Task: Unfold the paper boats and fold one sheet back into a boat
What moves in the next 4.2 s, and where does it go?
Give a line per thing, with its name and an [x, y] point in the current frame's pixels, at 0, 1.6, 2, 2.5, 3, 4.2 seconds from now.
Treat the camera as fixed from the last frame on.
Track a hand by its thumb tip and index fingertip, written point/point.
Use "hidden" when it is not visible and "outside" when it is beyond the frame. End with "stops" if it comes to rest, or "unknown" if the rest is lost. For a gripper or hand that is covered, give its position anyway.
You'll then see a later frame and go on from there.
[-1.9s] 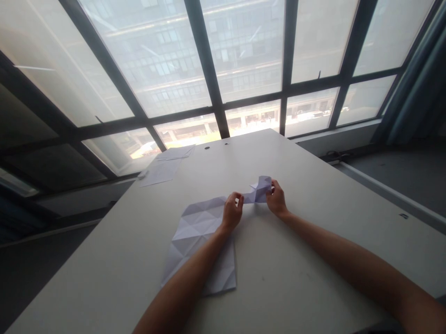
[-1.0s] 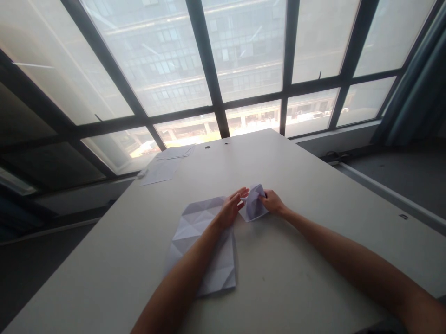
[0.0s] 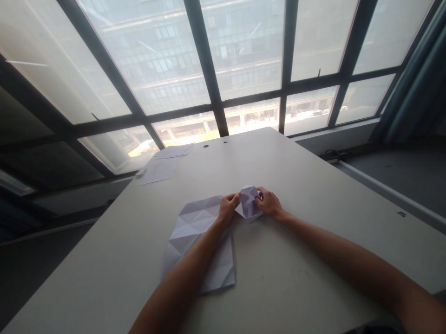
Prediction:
white creased paper sheet: [249, 203] [249, 198] [245, 198] [245, 195] [246, 194] [251, 185]
left hand: [241, 193]/[244, 199] [231, 190]/[232, 196] [228, 188]/[229, 197] [224, 188]/[227, 193] [222, 189]/[226, 189] [235, 192]/[232, 187]
right hand: [256, 198]/[254, 192] [269, 178]/[265, 187] [259, 187]/[261, 183] [260, 187]/[257, 192] [261, 186]/[258, 187] [274, 178]/[274, 186]

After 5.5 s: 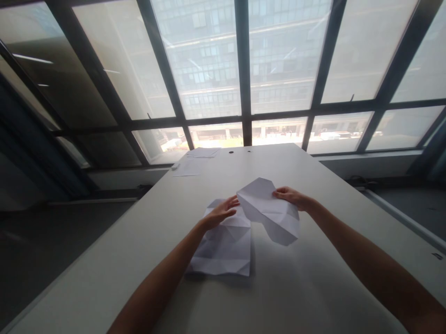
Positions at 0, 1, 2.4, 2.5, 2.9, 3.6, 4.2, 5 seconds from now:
white creased paper sheet: [269, 210] [227, 240] [221, 238] [222, 240] [225, 236] [222, 233] [228, 227] [230, 227]
left hand: [239, 213]/[241, 200] [204, 250]/[194, 259] [216, 227]/[223, 219] [220, 222]/[223, 212] [221, 225]/[221, 212] [222, 207]/[219, 198] [230, 205]/[227, 198] [237, 210]/[234, 201]
right hand: [273, 194]/[270, 199] [224, 201]/[227, 203] [217, 224]/[217, 213] [222, 221]/[219, 213] [236, 209]/[240, 198] [222, 252]/[221, 229] [236, 237]/[237, 217] [254, 213]/[253, 212]

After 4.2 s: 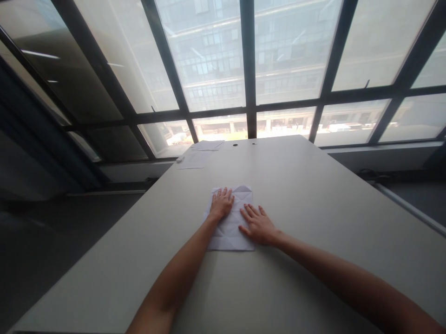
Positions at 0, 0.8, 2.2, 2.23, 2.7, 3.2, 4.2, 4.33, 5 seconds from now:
white creased paper sheet: [232, 218] [234, 218] [264, 208] [264, 208] [249, 215] [271, 210] [276, 215] [275, 214] [276, 210]
white creased paper sheet: [218, 265] [218, 265] [218, 265] [218, 265] [218, 228] [224, 217] [233, 216] stops
left hand: [233, 197]/[231, 190] [240, 201]/[238, 193] [250, 206]/[249, 196] [250, 206]/[249, 196] [235, 210]/[235, 199] [243, 196]/[235, 191] [265, 217]/[263, 197] [265, 216]/[264, 200] [256, 196]/[257, 200]
right hand: [239, 227]/[240, 209] [257, 205]/[257, 204] [289, 195]/[285, 195] [288, 196]/[285, 195] [269, 217]/[263, 216] [286, 207]/[286, 207] [284, 215]/[282, 197] [286, 212]/[284, 200] [294, 195]/[298, 200]

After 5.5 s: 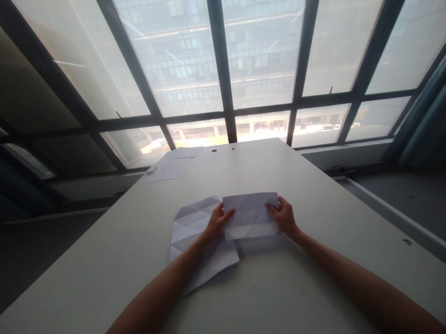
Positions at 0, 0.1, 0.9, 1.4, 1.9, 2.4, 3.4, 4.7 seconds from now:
white creased paper sheet: [251, 215] [253, 214] [254, 210] [255, 215] [259, 213] [260, 212] [261, 210] [258, 218]
left hand: [234, 209]/[235, 206] [238, 213]/[235, 198] [238, 216]/[235, 200] [247, 229]/[253, 224] [250, 241]/[257, 228] [249, 235]/[256, 221] [246, 225]/[250, 219] [249, 233]/[251, 214]
right hand: [267, 204]/[269, 204] [268, 203]/[270, 203] [271, 203]/[270, 200] [270, 207]/[269, 202] [274, 207]/[273, 201] [274, 207]/[274, 199] [256, 231]/[252, 227] [259, 224]/[259, 209]

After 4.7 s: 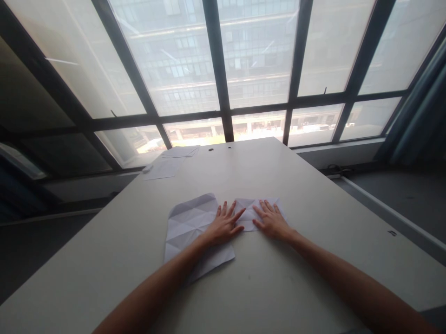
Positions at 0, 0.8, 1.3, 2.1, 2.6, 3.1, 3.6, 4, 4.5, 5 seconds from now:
left hand: [244, 229]/[246, 210] [256, 217]/[256, 204] [251, 221]/[254, 209] [249, 219]/[252, 207] [252, 219]/[253, 206] [253, 218]/[254, 204] [253, 219]/[254, 204] [253, 219]/[254, 204] [247, 215]/[247, 203] [249, 216]/[247, 201]
right hand: [253, 221]/[253, 206] [258, 216]/[251, 207] [266, 208]/[267, 195] [249, 232]/[251, 211] [260, 219]/[253, 207] [253, 214]/[250, 203] [276, 234]/[275, 214] [262, 203]/[259, 192] [250, 221]/[249, 206] [252, 219]/[250, 206]

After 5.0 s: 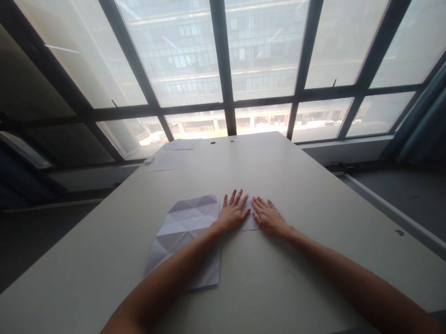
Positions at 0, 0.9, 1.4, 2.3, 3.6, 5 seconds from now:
left hand: [250, 210]/[248, 196] [251, 212]/[252, 199] [246, 207]/[240, 196] [245, 205]/[241, 185] [254, 216]/[259, 213] [257, 220]/[259, 203]
right hand: [253, 213]/[251, 201] [254, 213]/[252, 200] [258, 211]/[255, 198] [258, 211]/[256, 197] [263, 211]/[262, 212] [260, 212]/[255, 199]

